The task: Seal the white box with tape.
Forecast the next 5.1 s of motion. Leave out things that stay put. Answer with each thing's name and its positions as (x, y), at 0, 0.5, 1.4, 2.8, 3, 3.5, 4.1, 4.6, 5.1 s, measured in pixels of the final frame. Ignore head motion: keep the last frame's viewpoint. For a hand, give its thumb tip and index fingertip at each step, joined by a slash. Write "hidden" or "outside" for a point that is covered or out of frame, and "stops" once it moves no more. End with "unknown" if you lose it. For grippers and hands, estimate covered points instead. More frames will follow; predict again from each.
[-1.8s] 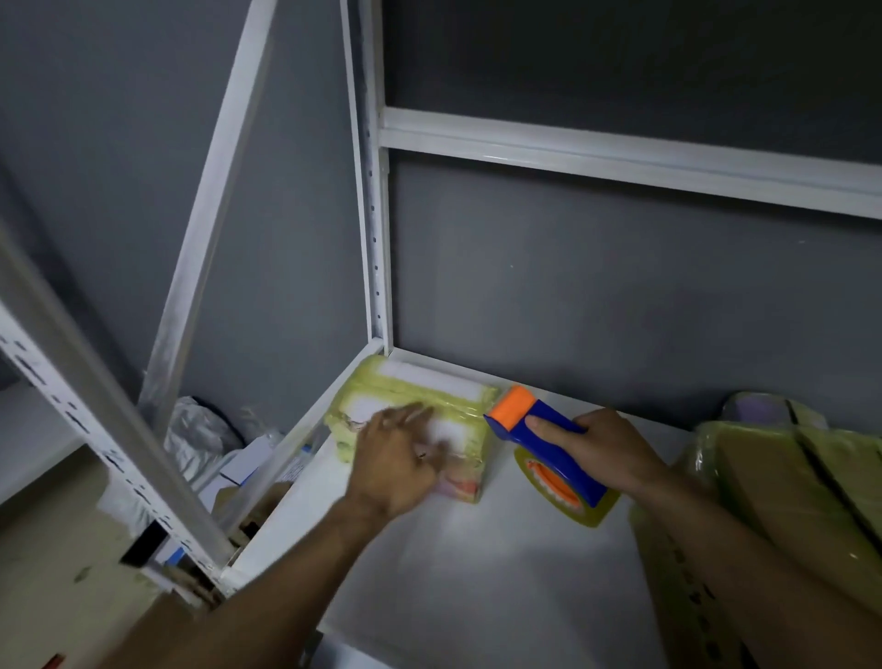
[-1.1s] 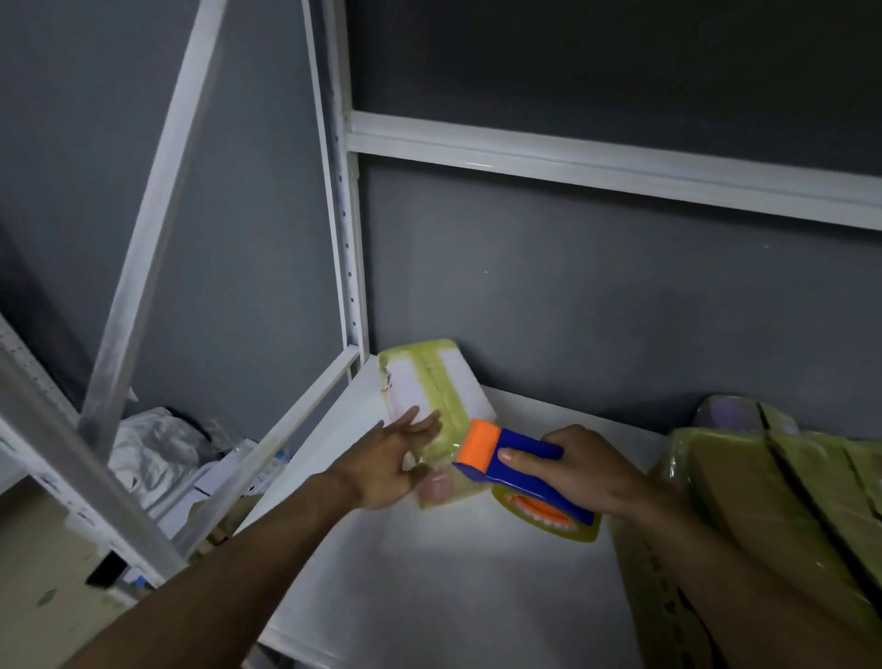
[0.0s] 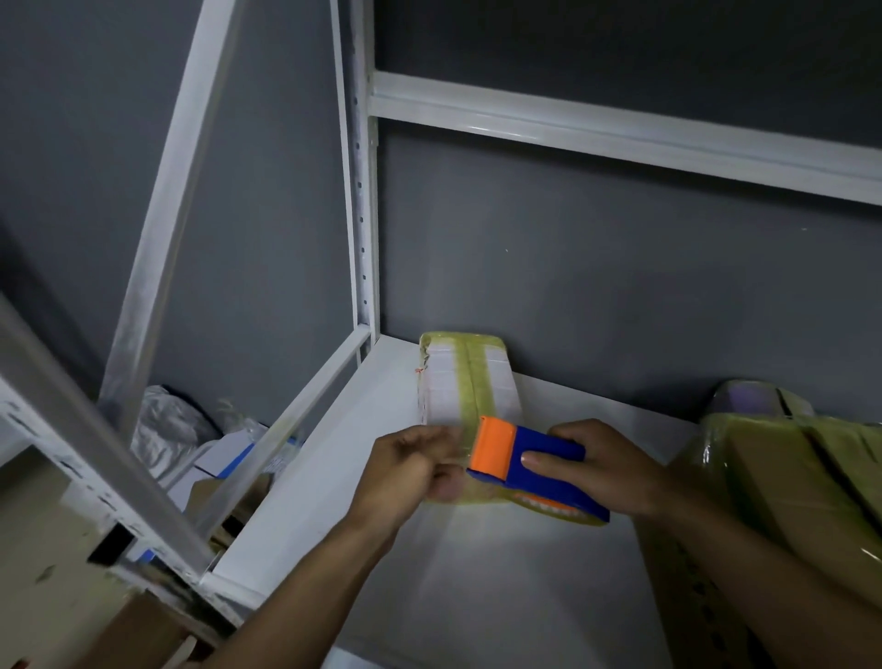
blue and orange tape dispenser: (537, 470) (527, 475) (530, 477) (488, 446) (496, 446) (497, 447) (517, 450) (541, 450) (542, 456)
left hand: (455, 440)/(465, 441) (451, 452)/(463, 459) (393, 454)/(398, 457) (420, 445)/(432, 428) (421, 453)/(435, 434) (426, 466)/(430, 437) (434, 460)/(435, 419) (437, 469)/(448, 428) (449, 457)/(465, 427)
right hand: (525, 455)/(538, 465) (515, 463)/(528, 469) (511, 470)/(541, 474) (442, 456)/(500, 423) (446, 455)/(501, 419) (451, 455)/(506, 427) (477, 453)/(539, 439) (501, 451)/(554, 434) (506, 457)/(557, 443)

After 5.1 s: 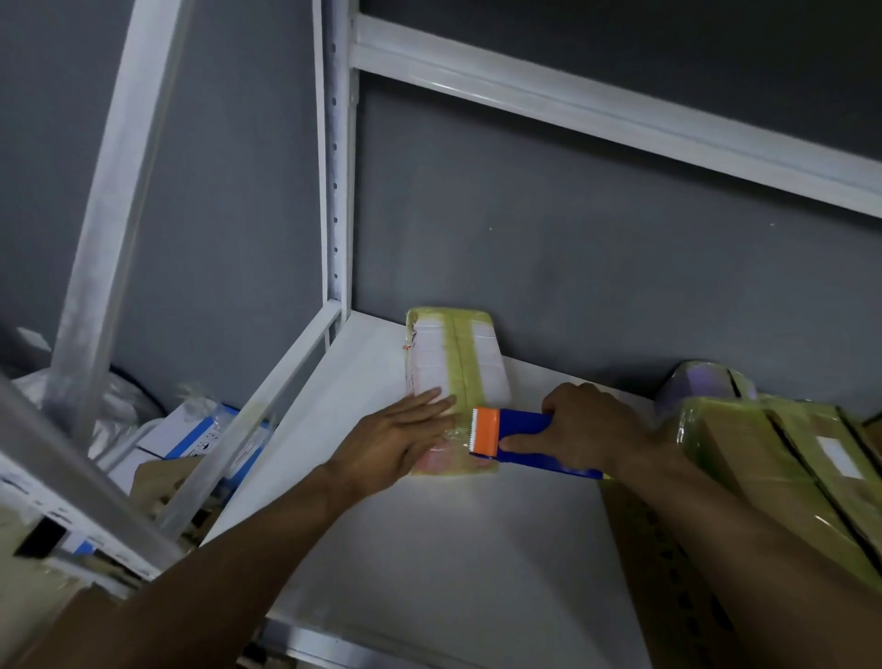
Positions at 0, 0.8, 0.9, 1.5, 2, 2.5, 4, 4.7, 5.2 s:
small white box with yellow tape: (455, 385) (453, 393) (454, 394) (439, 394) (452, 397) (461, 400) (460, 395) (459, 392) (450, 405)
blue and orange tape dispenser: (532, 441) (550, 459) (550, 460) (520, 467) (567, 485) (557, 505) (507, 501) (544, 507) (547, 510)
left hand: (438, 444)/(453, 412) (406, 453)/(453, 417) (438, 462)/(452, 424) (426, 449)/(445, 421) (437, 447)/(445, 437) (451, 455)/(466, 435) (467, 471)/(463, 434) (472, 464)/(457, 433) (465, 482)/(470, 447)
right hand: (497, 444)/(545, 428) (517, 456)/(559, 445) (514, 458)/(558, 449) (486, 463)/(529, 456) (536, 480)/(579, 471) (527, 499)/(573, 506) (483, 490)/(533, 504) (538, 486)/(561, 527) (557, 483)/(542, 519)

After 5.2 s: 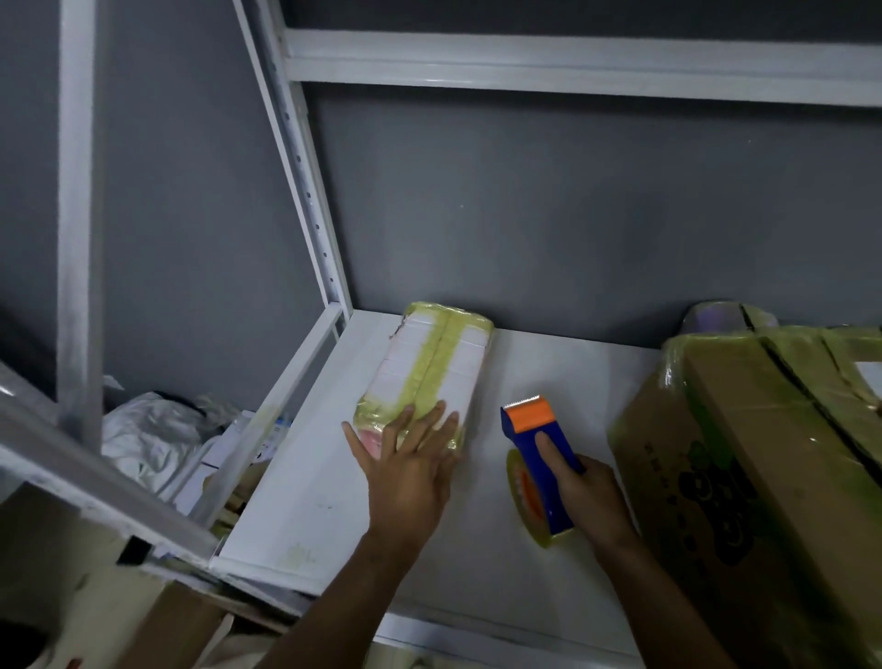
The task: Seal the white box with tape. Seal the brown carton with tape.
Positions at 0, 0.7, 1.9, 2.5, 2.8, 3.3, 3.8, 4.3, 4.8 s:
small white box with yellow tape: (426, 379) (370, 316) stops
blue and orange tape dispenser: (539, 469) (507, 454) (875, 547) outside outside outside (699, 380) (614, 346) (578, 337)
brown carton with green and black print: (765, 490) (765, 490) (765, 490) outside outside (679, 566) (621, 505) (586, 458) (586, 451)
left hand: (453, 451)/(455, 417) (387, 356)/(388, 327) (672, 437)/(669, 427) (801, 632)/(762, 498) outside/(783, 549) (734, 620)/(642, 439) (597, 542)/(526, 397) (466, 313)/(486, 347) (461, 287)/(478, 326)
right hand: (541, 441)/(539, 479) (505, 421)/(525, 466) outside/(866, 477) outside outside outside (684, 312)/(720, 367) (563, 276)/(640, 309) (534, 280)/(607, 309)

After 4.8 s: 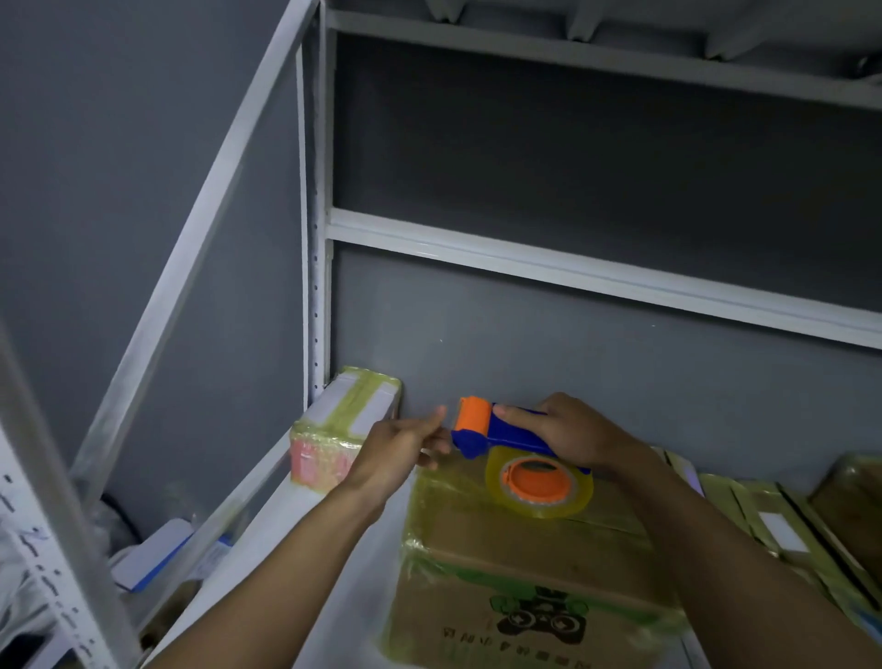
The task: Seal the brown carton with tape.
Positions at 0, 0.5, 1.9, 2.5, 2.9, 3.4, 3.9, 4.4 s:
blue and orange tape dispenser: (526, 457) (530, 457) (518, 463) (510, 474) (509, 472) (521, 467) (529, 471) (567, 475)
left hand: (439, 406)/(449, 440) (453, 441)/(455, 445) (373, 477)/(370, 486) (412, 503)/(413, 516) (425, 489)/(441, 488) (418, 506)/(435, 461) stops
right hand: (495, 407)/(548, 436) (504, 410)/(549, 446) (449, 440)/(501, 424) (444, 429)/(504, 443) (456, 410)/(504, 428) (521, 425)/(517, 441) (527, 423)/(541, 460) (565, 433)/(575, 467)

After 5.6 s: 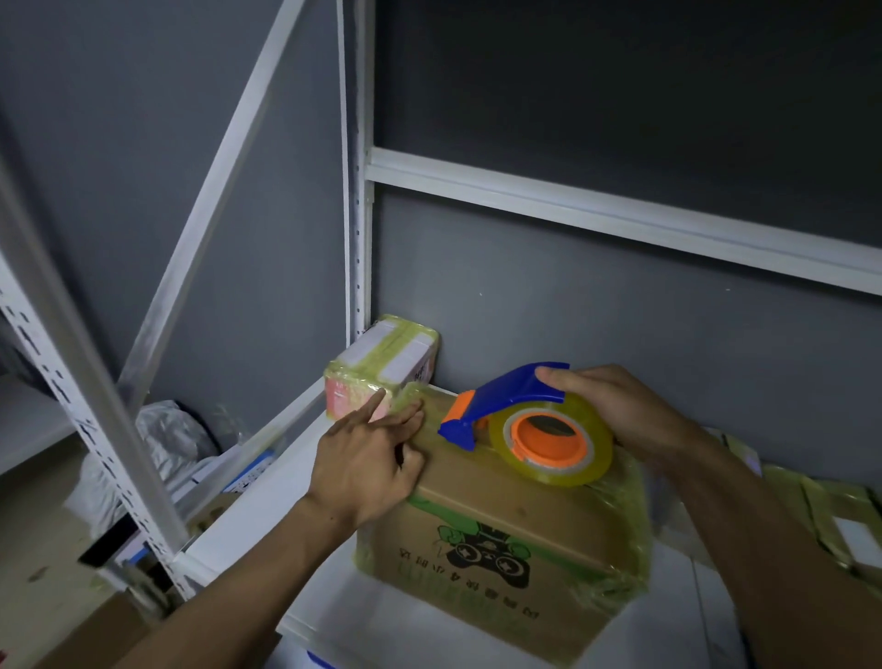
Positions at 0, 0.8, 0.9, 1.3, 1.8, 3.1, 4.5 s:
blue and orange tape dispenser: (532, 422) (508, 435) (508, 434) (555, 442) (521, 447) (556, 466) (555, 480)
brown carton with green and black print: (499, 523) (476, 521) (475, 520) (478, 518) (450, 512) (448, 513) (415, 510)
left hand: (411, 444)/(427, 414) (410, 437)/(426, 412) (408, 436)/(425, 415) (409, 435)/(425, 417) (403, 424)/(417, 405) (419, 444)/(436, 426) (422, 450)/(440, 425)
right hand: (536, 374)/(538, 407) (510, 383)/(508, 417) (510, 384)/(508, 416) (553, 388)/(555, 419) (509, 392)/(509, 420) (551, 404)/(551, 432) (546, 416)/(547, 447)

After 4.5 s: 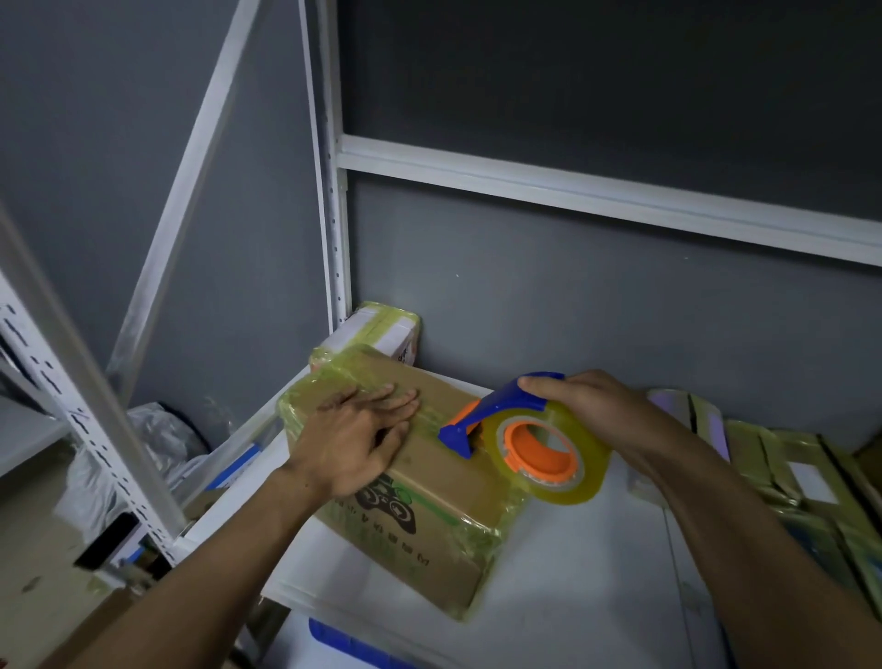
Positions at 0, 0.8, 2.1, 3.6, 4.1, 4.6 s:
blue and orange tape dispenser: (528, 436) (576, 465) (627, 543) outside (598, 649) (583, 616)
brown carton with green and black print: (402, 477) (405, 478) (439, 486) (483, 492) (469, 483) (466, 479)
left hand: (406, 420)/(422, 397) (428, 439)/(446, 417) (540, 546)/(528, 437) (509, 555)/(541, 466) (549, 521)/(529, 456) (543, 507)/(524, 456)
right hand: (517, 378)/(520, 407) (578, 398)/(569, 421) (660, 519)/(625, 520) (640, 653)/outside (616, 643)/(594, 661) (579, 580)/(575, 609)

